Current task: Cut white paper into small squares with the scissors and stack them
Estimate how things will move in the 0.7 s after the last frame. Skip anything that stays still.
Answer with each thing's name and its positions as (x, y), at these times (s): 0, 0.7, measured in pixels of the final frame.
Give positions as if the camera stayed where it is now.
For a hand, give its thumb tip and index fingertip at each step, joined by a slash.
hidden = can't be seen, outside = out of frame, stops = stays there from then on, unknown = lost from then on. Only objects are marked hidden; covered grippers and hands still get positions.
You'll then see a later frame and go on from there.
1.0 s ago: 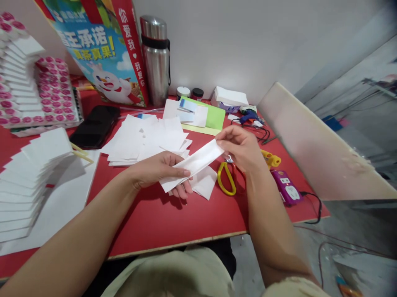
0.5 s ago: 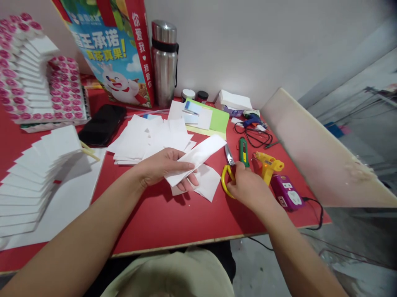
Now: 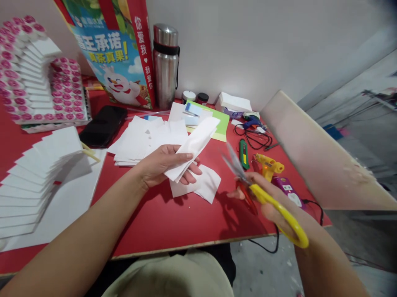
yellow and red handled scissors: (231, 179) (234, 196)
folded white paper strip: (193, 149) (201, 162)
left hand: (196, 156)/(197, 160) (205, 169)/(204, 173)

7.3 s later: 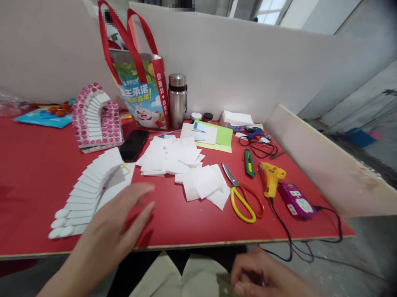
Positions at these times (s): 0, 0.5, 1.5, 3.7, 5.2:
left hand: (150, 209)/(154, 191) (150, 147)/(137, 137) unknown
right hand: (231, 287)/(235, 294) (209, 267)/(206, 274) (223, 230)/(221, 241) unknown

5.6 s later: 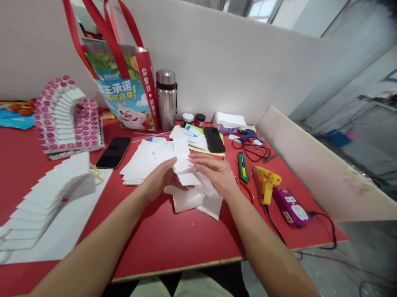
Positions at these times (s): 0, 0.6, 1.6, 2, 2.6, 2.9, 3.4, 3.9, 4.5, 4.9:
stack of white paper sheets: (187, 172) (184, 182) (181, 175) (177, 168) (184, 174) (180, 182) (186, 181) (184, 182) (158, 154) (165, 158)
white paper sheet: hidden hidden hidden hidden hidden hidden (190, 217) (190, 217) (190, 219) (198, 225)
right hand: (197, 165)/(192, 162) (200, 158)/(197, 155) (204, 160)/(205, 158) (207, 153)/(204, 155) (202, 172)/(203, 168) (196, 168)/(195, 156) (198, 161)/(198, 162) (196, 162)/(196, 163) (193, 179)/(199, 175) (199, 201)/(200, 197)

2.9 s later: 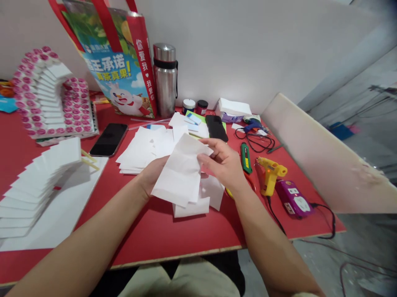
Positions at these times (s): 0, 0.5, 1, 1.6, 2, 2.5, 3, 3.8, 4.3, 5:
stack of white paper sheets: (180, 172) (187, 171) (185, 171) (157, 142) (164, 146) (183, 178) (184, 176) (149, 140) (150, 140) (177, 161)
white paper sheet: hidden (190, 208) (190, 208) (190, 210) (199, 216) (185, 173) hidden hidden hidden hidden
white paper sheet: hidden hidden hidden hidden hidden hidden hidden (181, 145) (181, 144) (221, 188)
left hand: (186, 156)/(199, 156) (191, 159)/(198, 154) (194, 164)/(200, 156) (156, 130)/(169, 124) (164, 136)/(180, 135) (188, 160)/(205, 164) (182, 152)/(202, 158) (145, 129)/(159, 117) (146, 130)/(156, 117) (179, 152)/(189, 146)
right hand: (198, 157)/(198, 144) (201, 150)/(200, 151) (198, 151)/(197, 152) (194, 169)/(201, 165) (201, 191)/(201, 188) (203, 157)/(203, 156) (203, 156)/(202, 154) (201, 156)/(201, 153) (192, 151)/(188, 153) (215, 169)/(208, 153)

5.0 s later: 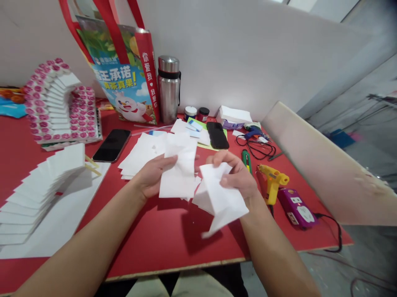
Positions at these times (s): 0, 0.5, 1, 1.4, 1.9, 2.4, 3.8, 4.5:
stack of white paper sheets: (178, 167) (188, 182) (188, 183) (186, 172) (172, 160) (174, 162) (183, 173) (190, 173)
white paper sheet: (222, 196) (193, 175) (192, 179) hidden hidden hidden hidden hidden
white paper sheet: (202, 198) (202, 198) (202, 198) (202, 198) (211, 195) (221, 169) (203, 156) (190, 172)
left hand: (180, 158)/(190, 152) (187, 157)/(207, 161) (196, 168)/(202, 161) (186, 158)/(199, 158) (170, 146)/(186, 145) (172, 148)/(188, 149) (184, 157)/(190, 151) (189, 159)/(195, 156)
right hand: (216, 176)/(209, 160) (200, 157)/(202, 145) (199, 160)/(199, 148) (212, 154)/(214, 143) (213, 182)/(213, 183) (238, 153)/(235, 157) (211, 156)/(209, 148) (195, 165)/(194, 157)

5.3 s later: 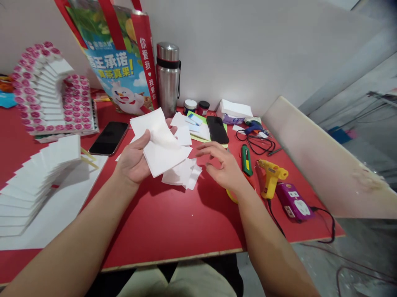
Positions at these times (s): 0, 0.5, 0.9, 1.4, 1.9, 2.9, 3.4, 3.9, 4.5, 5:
stack of white paper sheets: (159, 143) (163, 146) (180, 162) (177, 163) (171, 155) (189, 173) (188, 177) (148, 131) (136, 124) (159, 141)
white paper sheet: (193, 176) (199, 171) (217, 161) (206, 163) (217, 172) hidden hidden hidden hidden hidden
left hand: (151, 128)/(164, 120) (158, 132)/(173, 125) (177, 147)/(190, 148) (184, 154)/(191, 150) (176, 152)/(180, 145) (190, 153)/(198, 151) (187, 151)/(198, 154) (139, 123)/(159, 111) (120, 116)/(139, 103) (149, 129)/(167, 124)
right hand: (207, 162)/(198, 154) (203, 158)/(206, 162) (218, 145)/(223, 142) (206, 160)/(205, 140) (213, 160)/(210, 134) (191, 159)/(186, 148) (186, 164)/(181, 149) (199, 155)/(201, 136) (188, 168)/(190, 161) (218, 166)/(204, 161)

